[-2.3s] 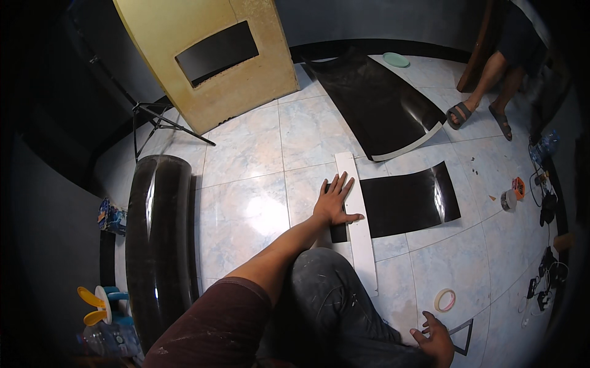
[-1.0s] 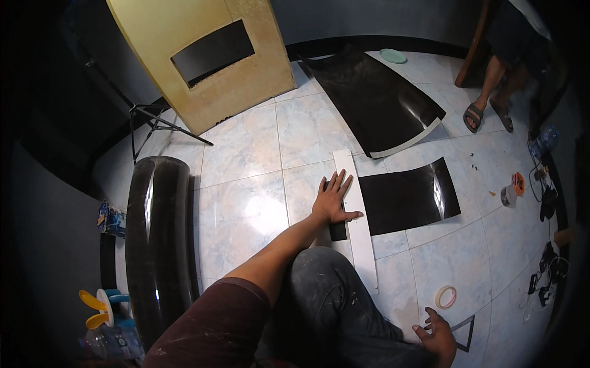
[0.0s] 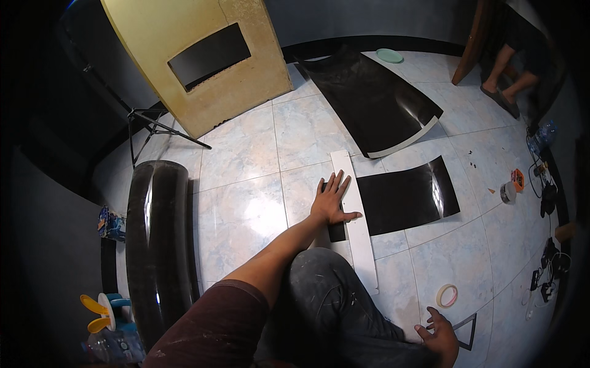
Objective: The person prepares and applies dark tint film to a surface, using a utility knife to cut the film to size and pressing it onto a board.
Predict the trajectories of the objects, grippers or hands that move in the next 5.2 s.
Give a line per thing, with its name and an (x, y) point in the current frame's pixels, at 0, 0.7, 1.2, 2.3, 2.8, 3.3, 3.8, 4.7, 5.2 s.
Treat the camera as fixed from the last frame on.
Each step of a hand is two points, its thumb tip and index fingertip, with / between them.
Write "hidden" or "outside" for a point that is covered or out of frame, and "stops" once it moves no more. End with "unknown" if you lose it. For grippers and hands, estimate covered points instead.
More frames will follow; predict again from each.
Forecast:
right hand: (416, 330)/(432, 310) (416, 331)/(432, 310) (409, 333)/(424, 311) (411, 333)/(427, 311) (427, 331)/(443, 310) (426, 334)/(443, 311) (429, 333)/(445, 311) (433, 334)/(448, 312) (428, 335)/(443, 312)

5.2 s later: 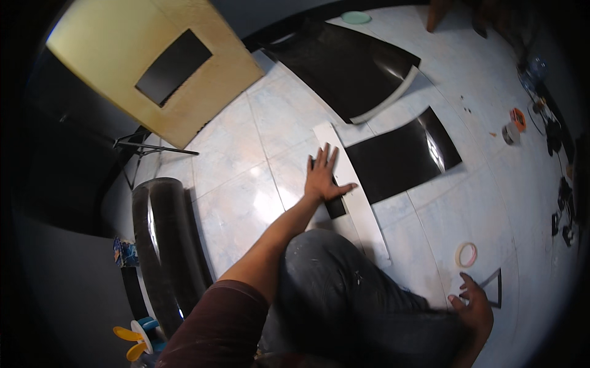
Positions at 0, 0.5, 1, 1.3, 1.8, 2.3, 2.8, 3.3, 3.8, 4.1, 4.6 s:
left hand: (355, 187)/(334, 147) (355, 187)/(335, 147) (357, 188)/(334, 147) (364, 194)/(340, 154) stops
right hand: (451, 302)/(464, 275) (450, 301)/(463, 276) (450, 302)/(463, 276) (449, 301)/(462, 275) (450, 292)/(462, 270) (404, 261)/(407, 235) (325, 141)/(327, 130) (323, 141)/(324, 129) (321, 145)/(330, 127) stops

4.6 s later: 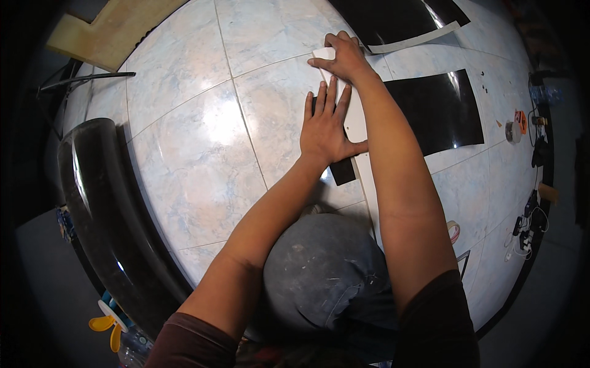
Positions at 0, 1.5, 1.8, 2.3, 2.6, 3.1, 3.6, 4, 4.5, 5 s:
long white straightedge board: (360, 139) (363, 149) (364, 155) (362, 155) (365, 156) (364, 153) (363, 154) (364, 158) (348, 150) (356, 154)
right hand: (310, 64)/(327, 47) (364, 211)/(392, 185) (358, 214)/(385, 188) (386, 187)/(398, 187) (387, 185)/(397, 188) (391, 187)/(406, 186) (374, 194)/(397, 186) (372, 238)/(392, 201) (372, 251)/(365, 221) (374, 248)/(369, 226)

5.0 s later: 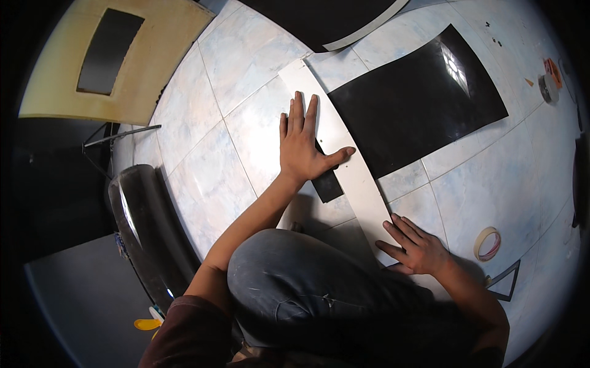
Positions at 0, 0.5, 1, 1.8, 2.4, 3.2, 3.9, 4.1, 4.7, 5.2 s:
long white straightedge board: (347, 164) (340, 154) (337, 155) (346, 182) (341, 172) (321, 123) stops
left hand: (350, 151)/(312, 97) (328, 117)/(298, 69) (320, 100)/(289, 55) (317, 94)/(288, 54) (317, 95)/(284, 56) (313, 99)/(285, 56) unknown
right hand: (390, 268)/(379, 243) (375, 240)/(366, 214) (374, 222)/(365, 201) (379, 214)/(365, 201) (383, 209)/(367, 199) (362, 245)/(393, 201) (366, 240)/(395, 193) (359, 240)/(385, 193) (343, 226)/(370, 177) (347, 221)/(360, 178)

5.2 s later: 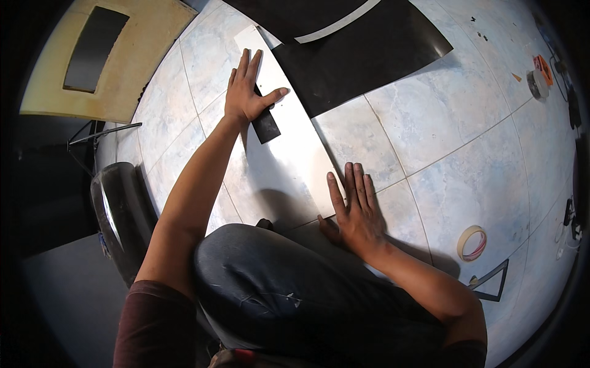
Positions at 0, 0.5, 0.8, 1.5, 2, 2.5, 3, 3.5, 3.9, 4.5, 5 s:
long white straightedge board: (291, 120) (291, 120) (290, 120) (308, 166) (301, 162) (300, 165) (302, 170) (292, 145) (288, 144) (297, 155) (308, 171)
red utility knife: hidden hidden hidden hidden hidden hidden (474, 330) (453, 315) (456, 312) (536, 326) (355, 153)
left hand: (287, 94)/(259, 51) (288, 94)/(259, 51) (288, 95)/(259, 51) (310, 154)/(275, 99) (310, 161)/(274, 103) (304, 162)/(271, 102) (297, 137)/(275, 90) (283, 118)/(269, 82) (282, 117)/(269, 84) (288, 132)/(265, 81) (311, 155)/(274, 98)
right hand: (321, 217)/(332, 171) (322, 218)/(329, 176) (322, 218)/(329, 178) (366, 269)/(369, 238) (310, 223)/(318, 184) (313, 215)/(316, 184) (487, 227)/(502, 204) (445, 328)/(446, 333) (451, 319)/(455, 317) (531, 325)/(532, 306) (354, 175)/(363, 151)

